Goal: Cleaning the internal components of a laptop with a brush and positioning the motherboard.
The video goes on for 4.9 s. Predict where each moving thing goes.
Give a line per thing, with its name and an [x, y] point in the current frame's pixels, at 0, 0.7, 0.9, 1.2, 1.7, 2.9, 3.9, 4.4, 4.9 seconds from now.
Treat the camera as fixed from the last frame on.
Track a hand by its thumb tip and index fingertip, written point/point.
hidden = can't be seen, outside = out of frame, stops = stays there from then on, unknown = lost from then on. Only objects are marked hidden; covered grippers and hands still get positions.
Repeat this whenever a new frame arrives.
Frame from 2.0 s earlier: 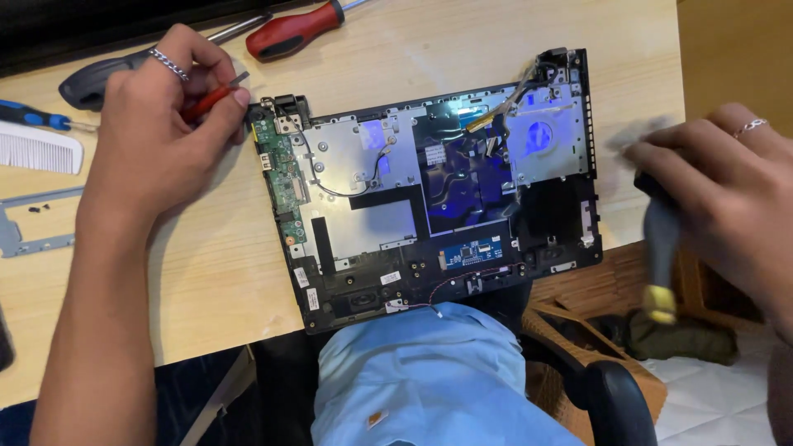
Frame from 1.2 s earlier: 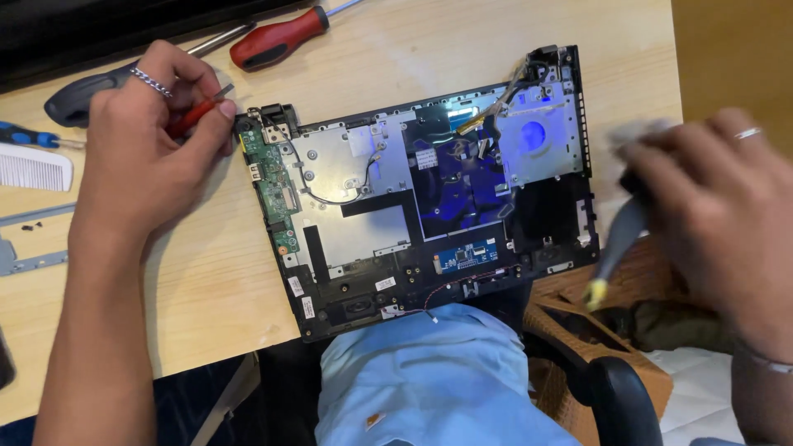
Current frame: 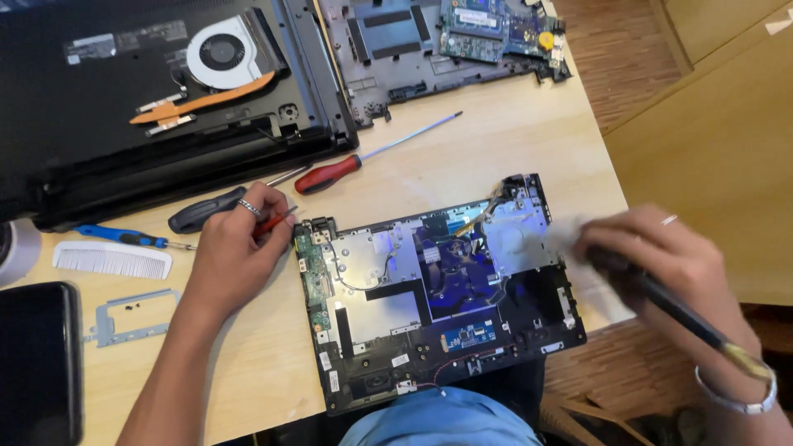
black-handled paintbrush: [644, 285] [640, 267] [588, 258] [595, 275] [612, 370] [630, 260] [598, 229] [575, 229] [570, 221]
right hand: [597, 254]/[583, 240] [584, 243]/[581, 237] [579, 254]/[570, 232] [607, 259]/[570, 221] [572, 361]/[528, 358] [563, 249]/[570, 231] [576, 244]/[575, 233] [555, 243]/[549, 235] [562, 224]/[549, 208]

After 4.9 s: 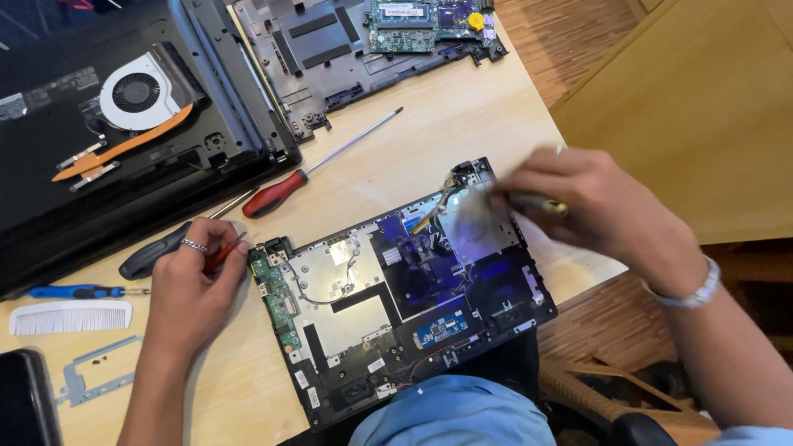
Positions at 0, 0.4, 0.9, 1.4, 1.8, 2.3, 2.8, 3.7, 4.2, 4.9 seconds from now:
black-handled paintbrush: [514, 204] [526, 257] [529, 240] [530, 274] [574, 294] [598, 310] [603, 186] [503, 127] hidden hidden
right hand: [508, 208]/[491, 195] [518, 283]/[505, 273] [514, 254]/[504, 248] [516, 298]/[498, 289] [557, 321]/[546, 324] [579, 330]/[563, 323] [560, 176]/[568, 168] [479, 134]/[484, 138] [444, 90]/[430, 95] [415, 105]/[440, 108]

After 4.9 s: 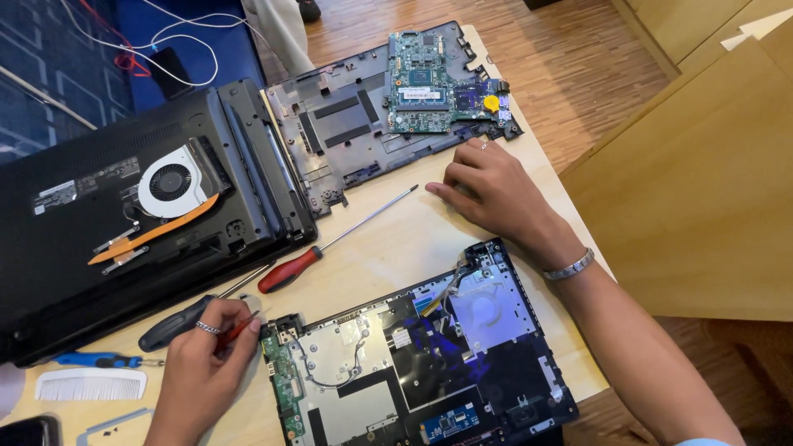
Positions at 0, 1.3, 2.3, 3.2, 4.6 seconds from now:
thin red double-ended pry tool: [235, 331] [383, 251] [375, 255] stops
left hand: [258, 327]/[251, 326] [378, 260]/[391, 240] [270, 315]/[282, 310] [121, 271]/[82, 256] [140, 264]/[125, 228]
right hand: [429, 189]/[454, 190] [440, 171]/[448, 177] [463, 152]/[470, 156] [450, 162]/[448, 158] [448, 167]/[441, 163]

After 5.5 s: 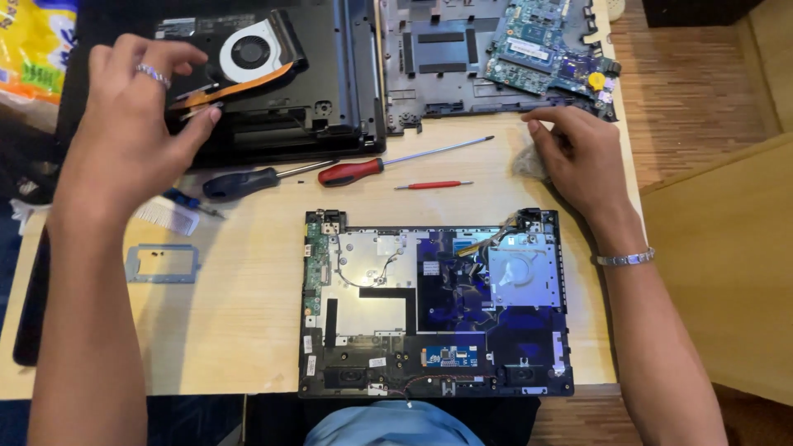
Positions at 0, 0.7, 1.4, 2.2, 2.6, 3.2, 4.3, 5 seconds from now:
green laptop motherboard: [543, 48] [543, 48] [543, 48] [538, 49] [532, 53] [540, 52] [298, 229] [298, 212]
left hand: [210, 113]/[198, 61] [343, 195]/[351, 192] [332, 196]/[342, 193] [332, 194]/[340, 193] [331, 194]/[339, 193] [332, 194]/[340, 193] [234, 255]/[337, 184] [235, 250]/[328, 167]
right hand: [531, 123]/[526, 118] [521, 125]/[516, 116] [558, 101]/[582, 25] [550, 100]/[562, 44] [555, 93]/[571, 47] [560, 105]/[573, 61] [371, 265]/[357, 191] [455, 200]/[449, 163]

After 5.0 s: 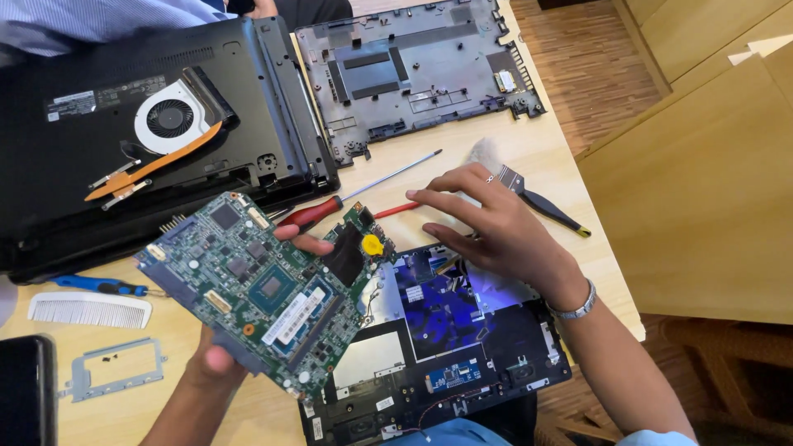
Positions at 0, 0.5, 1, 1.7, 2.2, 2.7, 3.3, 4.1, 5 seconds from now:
green laptop motherboard: [273, 290] [302, 289] [313, 302] [382, 241] [348, 260] [342, 256] [343, 254] [339, 263] [344, 272]
left hand: [217, 360]/[291, 231] [250, 342]/[304, 234] [232, 361]/[307, 247] [295, 327]/[331, 284] [299, 295]/[338, 262] [300, 285]/[318, 277] [299, 283]/[330, 255] [278, 292]/[282, 256] [274, 312]/[331, 273]
right hand: [425, 228]/[412, 195] [394, 316]/[392, 276] [406, 292]/[408, 284] [450, 267]/[468, 255] [434, 263]/[445, 249] [424, 256]/[432, 249] [423, 258]/[432, 249] [417, 264]/[424, 253] [420, 267]/[427, 256]

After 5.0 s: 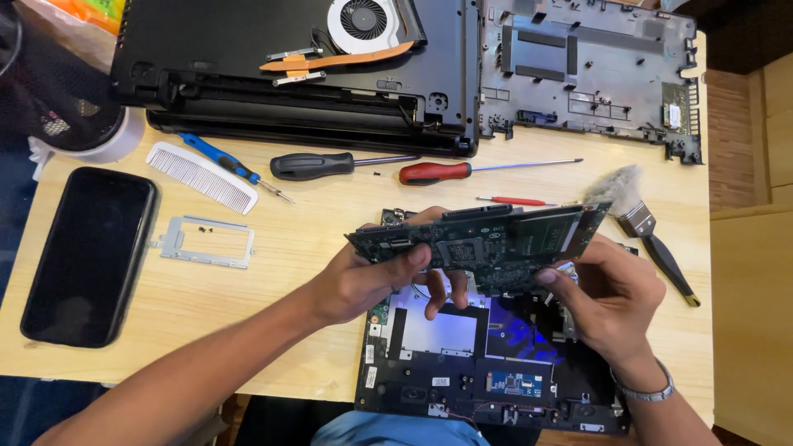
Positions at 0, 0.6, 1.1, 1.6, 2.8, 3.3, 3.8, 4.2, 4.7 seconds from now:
green laptop motherboard: [483, 245] [517, 313] [517, 320] [521, 325] [523, 306] [487, 263] [483, 255] [474, 221] [447, 196]
left hand: [424, 257]/[474, 241] [448, 358]/[501, 327] [447, 327]/[509, 353] [450, 318]/[521, 358] [467, 331]/[499, 309] [447, 281]/[455, 247] [454, 282]/[449, 239] [449, 280]/[441, 220] [418, 237]/[407, 196]
right hand: [541, 270]/[552, 263] [573, 279]/[559, 263] [567, 267]/[561, 255] [558, 271]/[557, 258] [567, 304]/[562, 257] [538, 278]/[567, 253] [543, 271]/[573, 238] [496, 259]/[570, 187] [520, 214]/[573, 144]

